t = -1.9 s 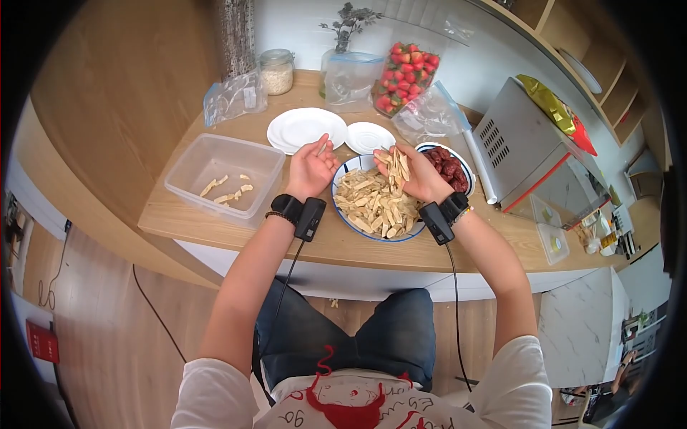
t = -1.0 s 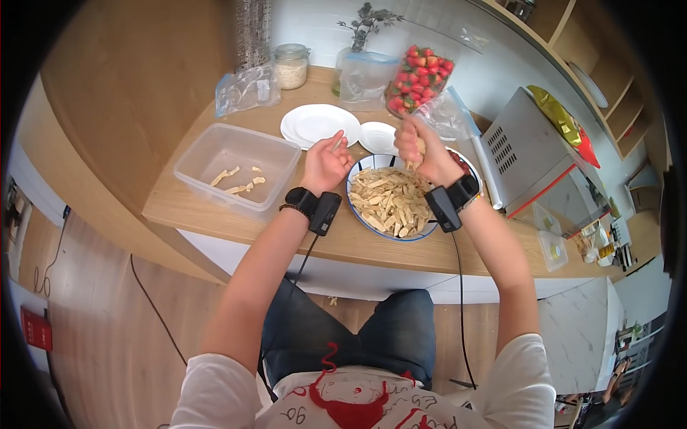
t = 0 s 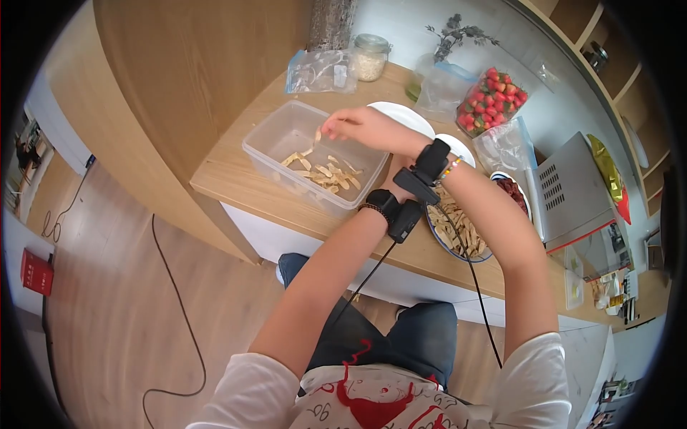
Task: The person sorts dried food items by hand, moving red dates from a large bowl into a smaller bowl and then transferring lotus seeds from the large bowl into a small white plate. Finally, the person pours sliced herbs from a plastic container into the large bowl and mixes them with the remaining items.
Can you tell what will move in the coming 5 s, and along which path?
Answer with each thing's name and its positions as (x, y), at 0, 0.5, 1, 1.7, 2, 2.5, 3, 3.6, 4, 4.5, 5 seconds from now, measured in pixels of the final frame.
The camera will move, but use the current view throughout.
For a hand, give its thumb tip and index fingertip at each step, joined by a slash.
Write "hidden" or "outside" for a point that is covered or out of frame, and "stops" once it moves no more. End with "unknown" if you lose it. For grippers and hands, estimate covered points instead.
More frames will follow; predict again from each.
handful of dried herb slices: hidden hidden hidden hidden hidden (479, 192) (479, 189) (473, 194) (461, 192) (481, 198) (457, 185)
left hand: (432, 178)/(432, 162) (413, 146)/(418, 141) (417, 142)/(425, 138) (461, 220)/(461, 194) (460, 216)/(466, 203) (483, 196)/(482, 194) (484, 170)/(487, 180) (477, 176)/(479, 184) (466, 176)/(468, 181) (480, 176)/(489, 184) (456, 170)/(465, 173)
right hand: (335, 126)/(327, 132) (465, 146)/(453, 146) (503, 183)/(492, 184) (492, 214)/(491, 199) (499, 196)/(490, 190) (506, 186)/(499, 181) (503, 189)/(497, 187) (484, 213)/(482, 197) (491, 204)/(487, 196) (506, 197)/(501, 186) (483, 223)/(480, 209)

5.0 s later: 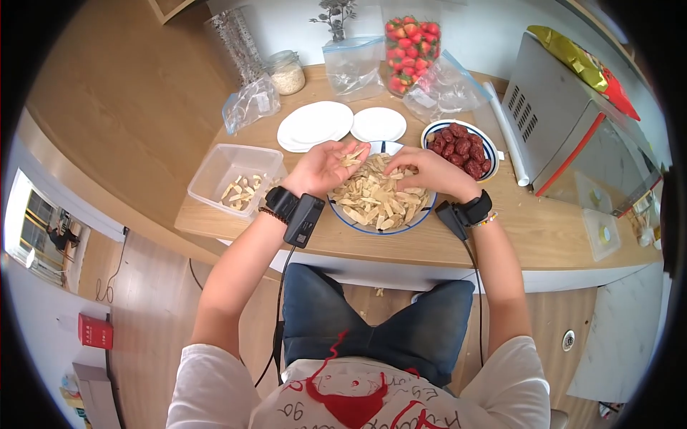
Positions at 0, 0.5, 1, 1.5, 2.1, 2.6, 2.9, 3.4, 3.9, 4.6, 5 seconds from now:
handful of dried herb slices: (351, 159) (367, 166) (380, 162) (301, 130) (225, 165) hidden hidden hidden hidden hidden hidden
handful of dried herb slices: hidden hidden hidden hidden hidden hidden hidden (393, 179) (410, 154) (393, 153) (383, 154)
left hand: (342, 144)/(356, 143) (358, 148)/(377, 150) (371, 143)/(392, 146) (288, 118)/(308, 111) (215, 140)/(230, 140) (325, 166)/(336, 151) (353, 206)/(365, 172) (356, 182)/(360, 169) (356, 147)/(368, 149) (381, 137)/(401, 144) (376, 137)/(392, 138)
right hand: (398, 187)/(390, 172) (401, 147)/(395, 142) (399, 152)/(385, 145) (407, 140)/(395, 134) (407, 136)/(394, 135) (397, 168)/(388, 158) (393, 199)/(378, 172) (393, 193)/(390, 181) (404, 145)/(402, 141) (404, 139)/(395, 135) (405, 137)/(393, 138)

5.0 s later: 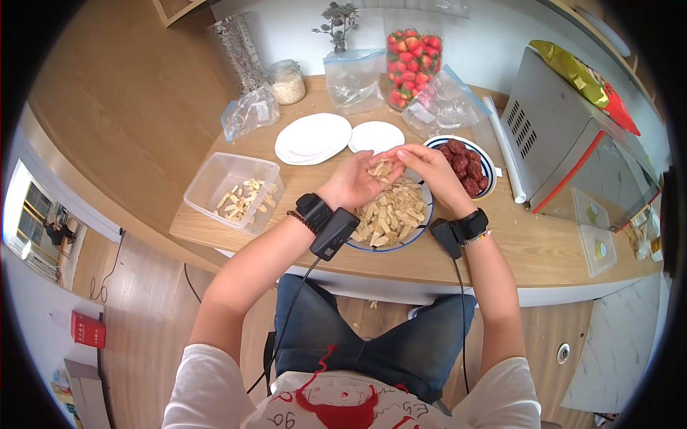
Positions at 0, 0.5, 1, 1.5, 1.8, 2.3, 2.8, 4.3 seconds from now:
handful of dried herb slices: (380, 169) (351, 171) (219, 181) hidden hidden hidden hidden hidden
handful of dried herb slices: hidden hidden hidden hidden hidden hidden (402, 193) (276, 148)
left hand: (374, 152)/(389, 153) (350, 153)/(362, 152) (204, 150)/(224, 156) (294, 167)/(303, 159) (366, 214)/(370, 189) (374, 203)/(373, 190) (359, 170)/(362, 165) (267, 137)/(288, 134)
right hand: (402, 154)/(390, 155) (406, 148)/(395, 151) (408, 147)/(397, 150) (393, 195)/(382, 178) (395, 219)/(381, 195) (392, 200)/(388, 190) (403, 209)/(396, 188) (411, 145)/(392, 149)

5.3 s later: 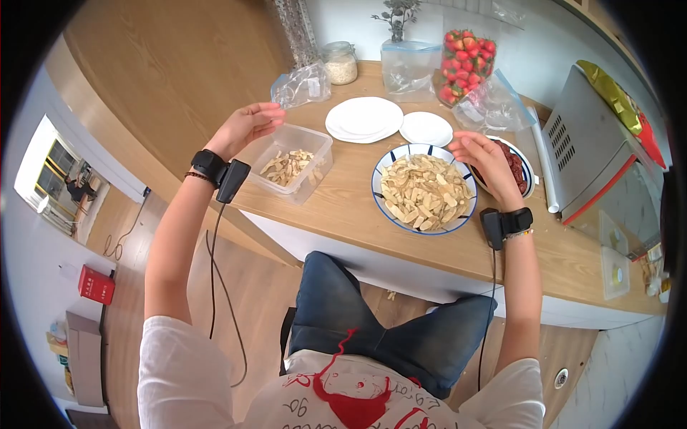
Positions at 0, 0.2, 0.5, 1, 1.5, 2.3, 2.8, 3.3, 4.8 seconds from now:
handful of dried herb slices: hidden hidden hidden (445, 169) (444, 166) (364, 124) (281, 162) hidden hidden
left hand: (272, 114)/(279, 107) (303, 108)/(313, 105) (398, 170)/(406, 152) (408, 181)/(420, 169) (431, 138)/(447, 152) (368, 114)/(384, 113) (273, 123)/(288, 129) (342, 135)/(352, 132) (424, 171)/(438, 159)
right hand: (464, 141)/(453, 138) (450, 164)/(442, 151) (439, 204)/(427, 182) (442, 181)/(437, 166) (447, 159)/(441, 147) (458, 143)/(446, 140) (456, 146)/(445, 143) (458, 146)/(447, 142) (459, 159)/(454, 153)

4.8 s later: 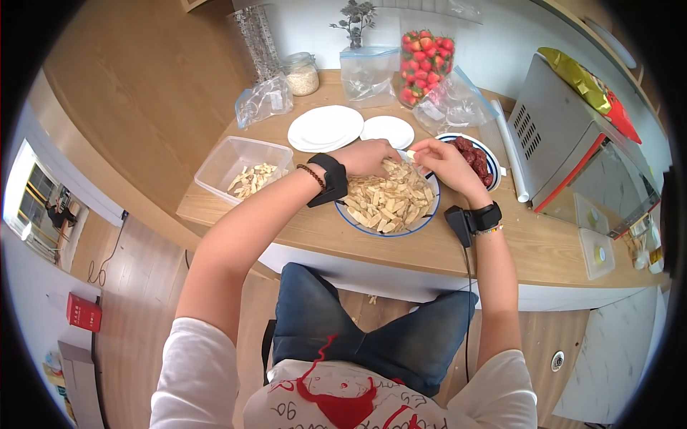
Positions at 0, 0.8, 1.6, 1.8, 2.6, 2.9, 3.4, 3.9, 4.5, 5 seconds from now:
handful of dried herb slices: hidden (386, 154) (390, 164) (352, 147) hidden hidden hidden hidden hidden hidden
handful of dried herb slices: hidden hidden hidden hidden hidden (407, 164) (399, 159) (330, 144) hidden hidden
left hand: (385, 174)/(398, 161) (383, 154)/(392, 151) (383, 149)/(401, 154) (346, 137)/(360, 135) (246, 127)/(260, 128) (330, 132)/(345, 136) (392, 146)/(414, 155) (313, 128)/(341, 131) (238, 140)/(250, 140) (298, 132)/(310, 130)
right hand: (417, 159)/(412, 154) (415, 153)/(413, 144) (416, 145)/(406, 140) (418, 144)/(409, 138) (399, 179)/(395, 166) (409, 156)/(399, 153) (405, 152)/(390, 149) (418, 162)/(414, 154) (411, 193)/(406, 176) (411, 174)/(414, 172)

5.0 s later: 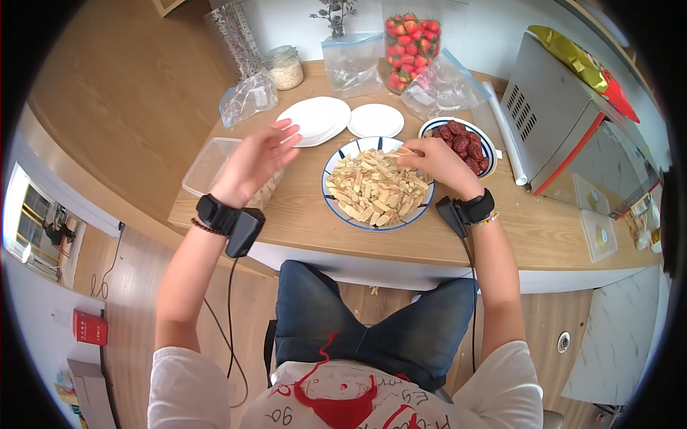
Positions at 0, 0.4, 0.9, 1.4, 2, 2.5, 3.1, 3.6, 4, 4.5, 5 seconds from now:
handful of dried herb slices: (406, 154) (396, 147) (378, 154) (234, 153) hidden hidden hidden hidden hidden hidden hidden
handful of dried herb slices: hidden hidden hidden hidden (388, 169) (382, 151) (290, 138) (226, 153) (224, 160) hidden hidden
left hand: (280, 128)/(293, 125) (352, 146)/(373, 152) (363, 141)/(385, 141) (217, 135)/(243, 134) (311, 136)/(326, 132) (368, 136)/(389, 146) (276, 128)/(299, 126) (225, 153)/(231, 147) (216, 148)/(229, 147) (272, 147)/(283, 139) (345, 199)/(362, 173)
right hand: (403, 163)/(406, 161) (394, 148)/(392, 153) (396, 146)/(388, 136) (393, 157)/(385, 147) (389, 176)/(386, 166) (391, 153)/(385, 144) (397, 170)/(389, 150) (394, 177)/(390, 166) (393, 167)/(388, 161) (397, 147)/(390, 137) (396, 148)/(390, 135)

